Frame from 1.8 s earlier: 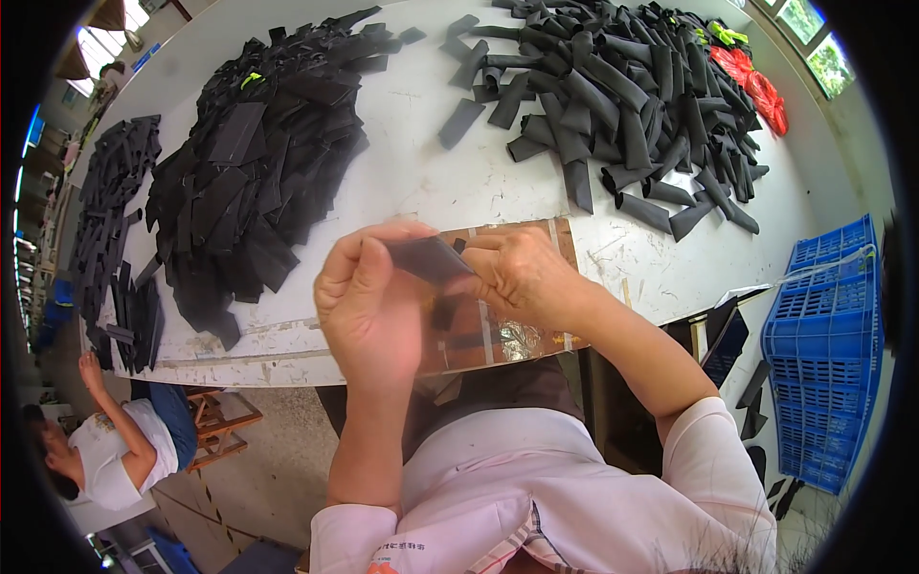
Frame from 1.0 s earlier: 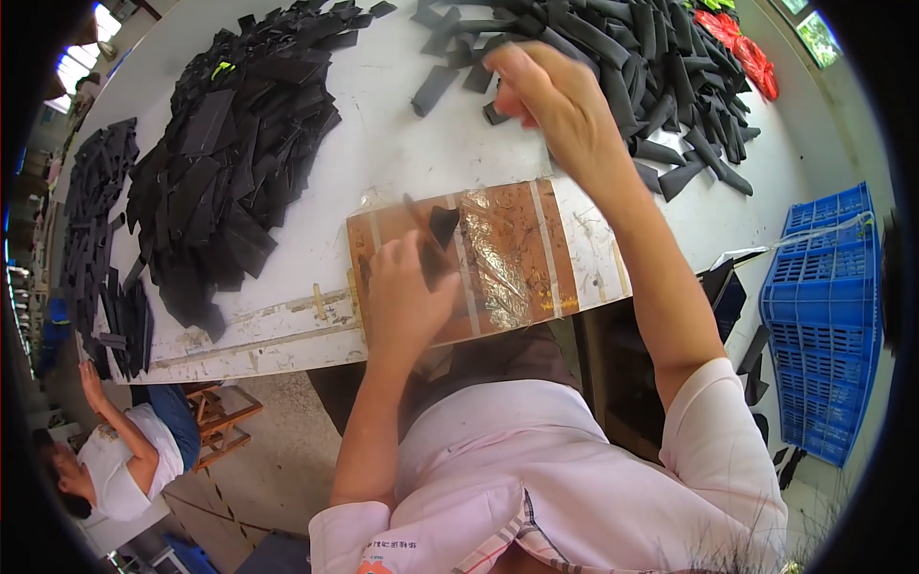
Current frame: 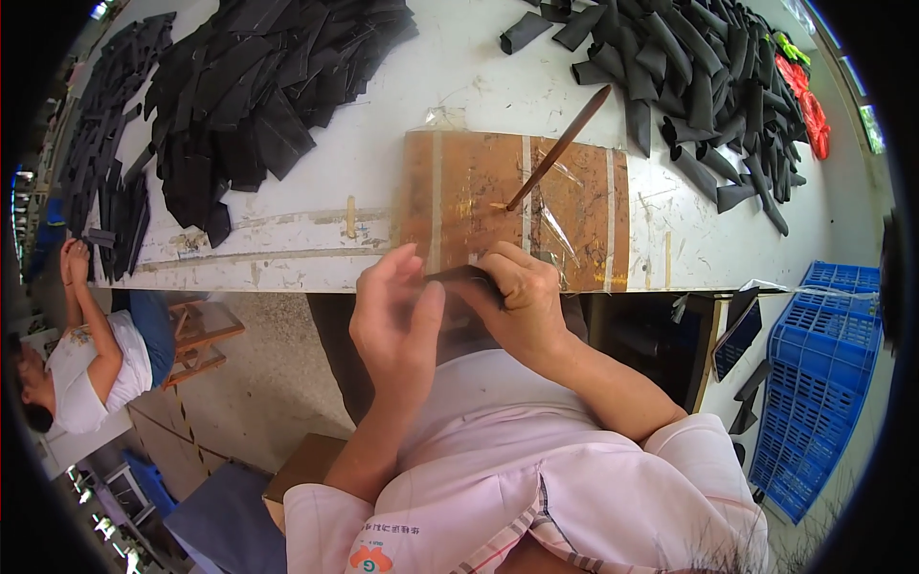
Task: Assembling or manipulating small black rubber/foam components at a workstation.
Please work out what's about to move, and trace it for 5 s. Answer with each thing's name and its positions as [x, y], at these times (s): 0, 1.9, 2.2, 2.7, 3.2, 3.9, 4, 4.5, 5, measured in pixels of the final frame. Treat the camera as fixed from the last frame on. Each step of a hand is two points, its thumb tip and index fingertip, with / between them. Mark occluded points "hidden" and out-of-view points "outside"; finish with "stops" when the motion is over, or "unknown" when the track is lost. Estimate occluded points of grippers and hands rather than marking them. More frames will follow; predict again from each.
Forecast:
black fabric sleeve: [467, 281] [414, 303] [398, 309] [429, 315] [585, 244] [519, 141] [519, 153] [531, 166] [610, 142]
left hand: [433, 290]/[406, 262] [411, 328]/[403, 300] [378, 317]/[368, 295] [411, 316]/[402, 303] [576, 166]/[607, 80] [474, 133]/[507, 117] [493, 141]/[510, 114] [509, 160]/[504, 139] [557, 158]/[564, 149]
right hand: [456, 286]/[473, 280] [427, 318]/[431, 318] [407, 304]/[410, 315] [433, 314]/[439, 307] [727, 133]/[666, 160] [542, 119]/[545, 167] [542, 122]/[541, 165] [531, 153]/[528, 185] [581, 168]/[574, 147]

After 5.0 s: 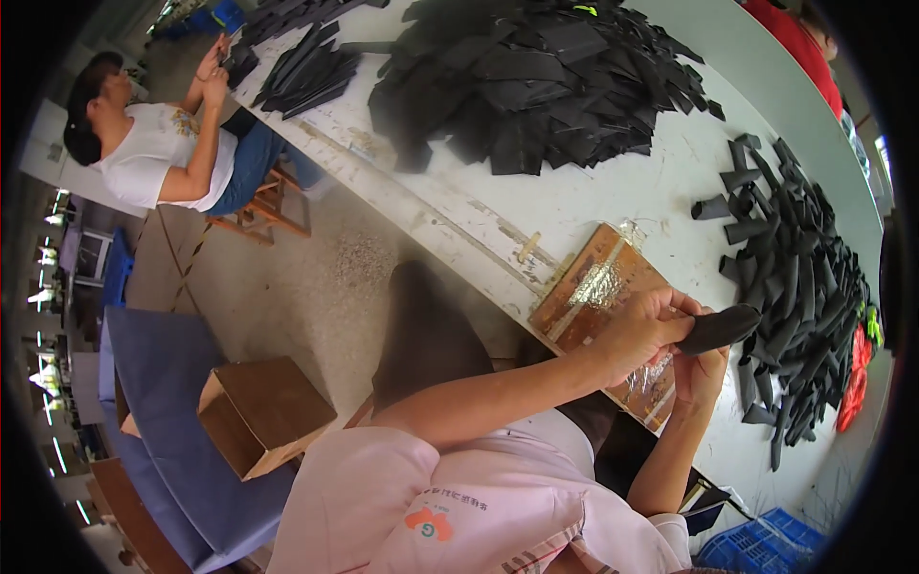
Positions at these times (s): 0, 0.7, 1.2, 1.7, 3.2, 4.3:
black fabric sleeve: [718, 329] [722, 329] [725, 328] [728, 327] [698, 334] [653, 306]
left hand: [693, 320]/[698, 317] [697, 327]/[700, 324] [684, 326]/[697, 322] [690, 321]/[701, 318] [624, 464]/[636, 455] [717, 312]/[711, 287]
right hand: [692, 333]/[696, 317] [696, 341]/[695, 319] [699, 341]/[699, 321] [703, 337]/[700, 322] [694, 369]/[672, 379] [652, 334]/[670, 332]

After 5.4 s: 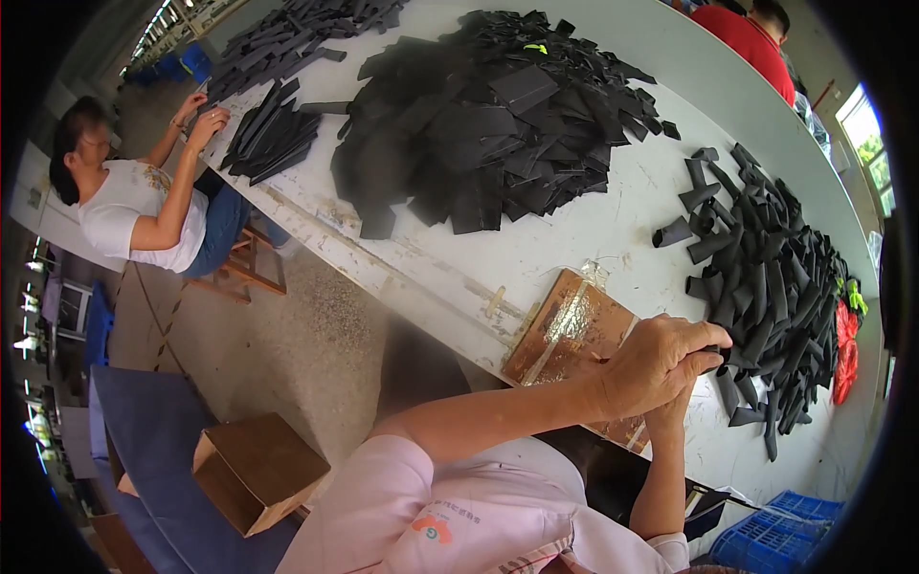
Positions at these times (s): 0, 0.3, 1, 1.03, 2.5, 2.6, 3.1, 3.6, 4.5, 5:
black fabric sleeve: [714, 353] [697, 339] [709, 332] [705, 333] hidden hidden hidden hidden hidden hidden
left hand: [716, 361]/[714, 350] [703, 307]/[712, 319] [496, 318]/[502, 313] [496, 319]/[502, 314] [496, 329]/[501, 320] [497, 327]/[500, 320] [500, 331]/[503, 318] [486, 334]/[495, 323] [586, 124]/[582, 108] [592, 134]/[600, 128]
right hand: [649, 362]/[665, 340] [659, 354]/[665, 373] [674, 349]/[664, 363] [670, 348]/[662, 366] [683, 332]/[676, 337] [684, 333]/[678, 339] [687, 337]/[682, 345] [677, 335]/[672, 344] [669, 335]/[665, 345] [676, 338]/[674, 350]

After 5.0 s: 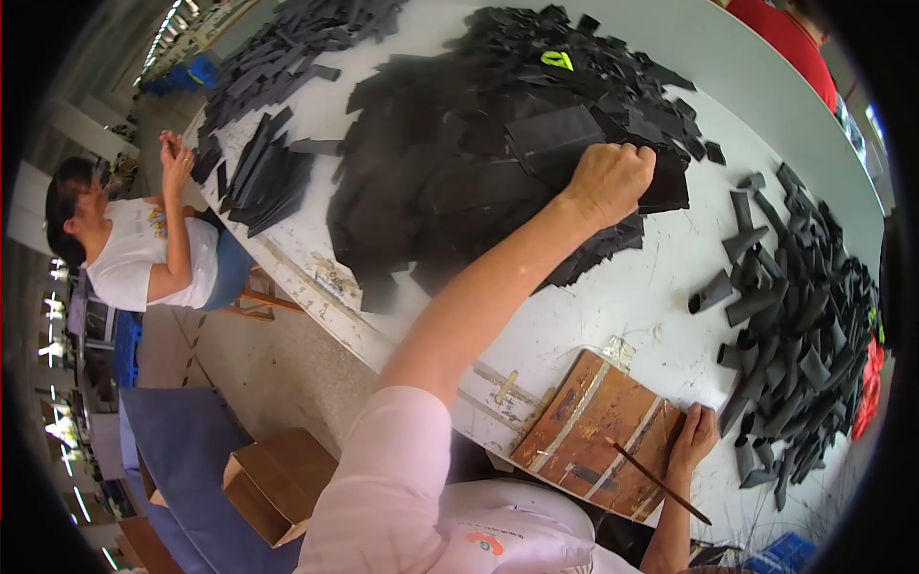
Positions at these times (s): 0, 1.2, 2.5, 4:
bunch of flat black fabric pieces: [617, 172] [568, 333] [568, 342] [568, 342]
left hand: [624, 175]/[635, 171] [518, 401]/[539, 393] [498, 255]/[508, 222] [448, 359]/[450, 332]

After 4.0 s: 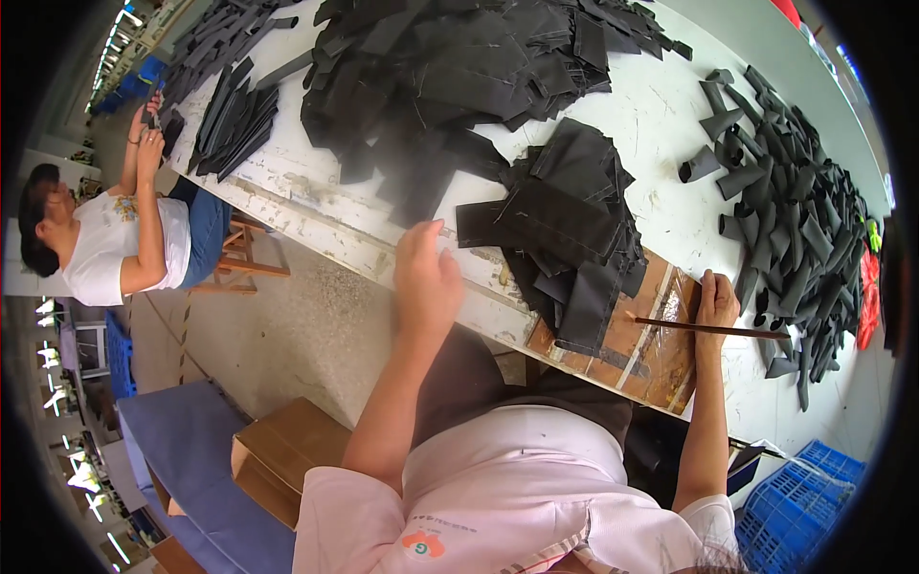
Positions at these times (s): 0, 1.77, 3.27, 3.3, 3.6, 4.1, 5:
black fabric sleeve: hidden [517, 206] [597, 356] [597, 356] [595, 354] [521, 342] [549, 363]
left hand: [443, 254]/[441, 222] [482, 194]/[472, 200] [525, 383]/[539, 362] [527, 383]/[539, 361] [534, 386]/[540, 361] [488, 366]/[485, 362] [540, 361]/[536, 342]
right hand: [710, 272]/[709, 286] [707, 271]/[707, 282] [583, 357]/[566, 353] [583, 357]/[566, 353] [579, 355]/[563, 350] [547, 374]/[552, 376] [561, 370]/[564, 367]

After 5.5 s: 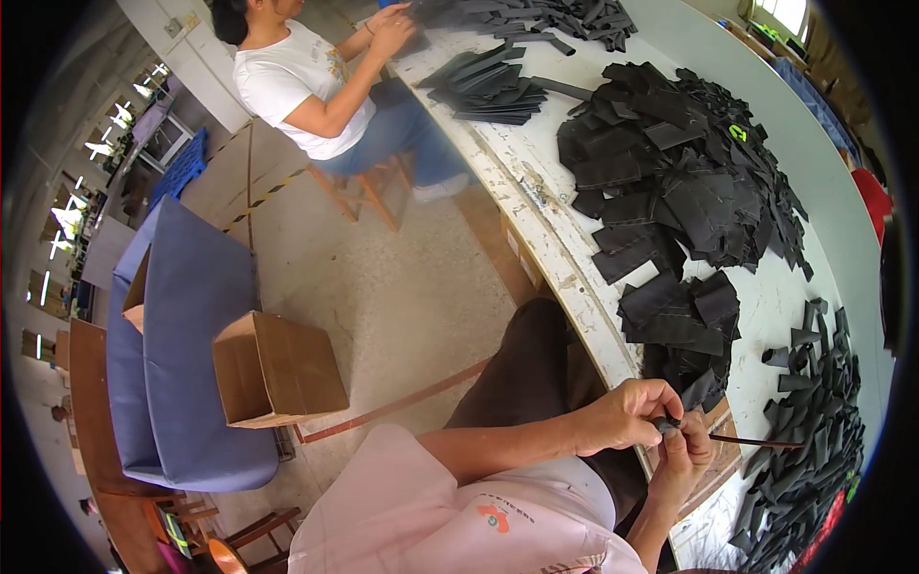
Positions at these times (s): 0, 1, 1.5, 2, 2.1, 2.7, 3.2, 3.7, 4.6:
black fabric sleeve: [668, 426] [681, 449] [684, 452] [665, 488] [661, 493] [773, 440] [752, 439] [744, 443] [763, 424]
left hand: [657, 439]/[673, 422] [666, 478]/[709, 438] [686, 446]/[693, 435] [667, 482]/[680, 478] [669, 485]/[683, 479] [783, 411]/[797, 406] [749, 421]/[763, 415] [740, 453]/[756, 433] [779, 412]/[784, 407]
right hand: [667, 430]/[671, 427] [703, 450]/[696, 441] [702, 451]/[693, 458] [677, 485]/[667, 486] [681, 490]/[668, 495] [801, 436]/[782, 442] [769, 430]/[748, 440] [746, 427]/[732, 426] [740, 444]/[751, 445]

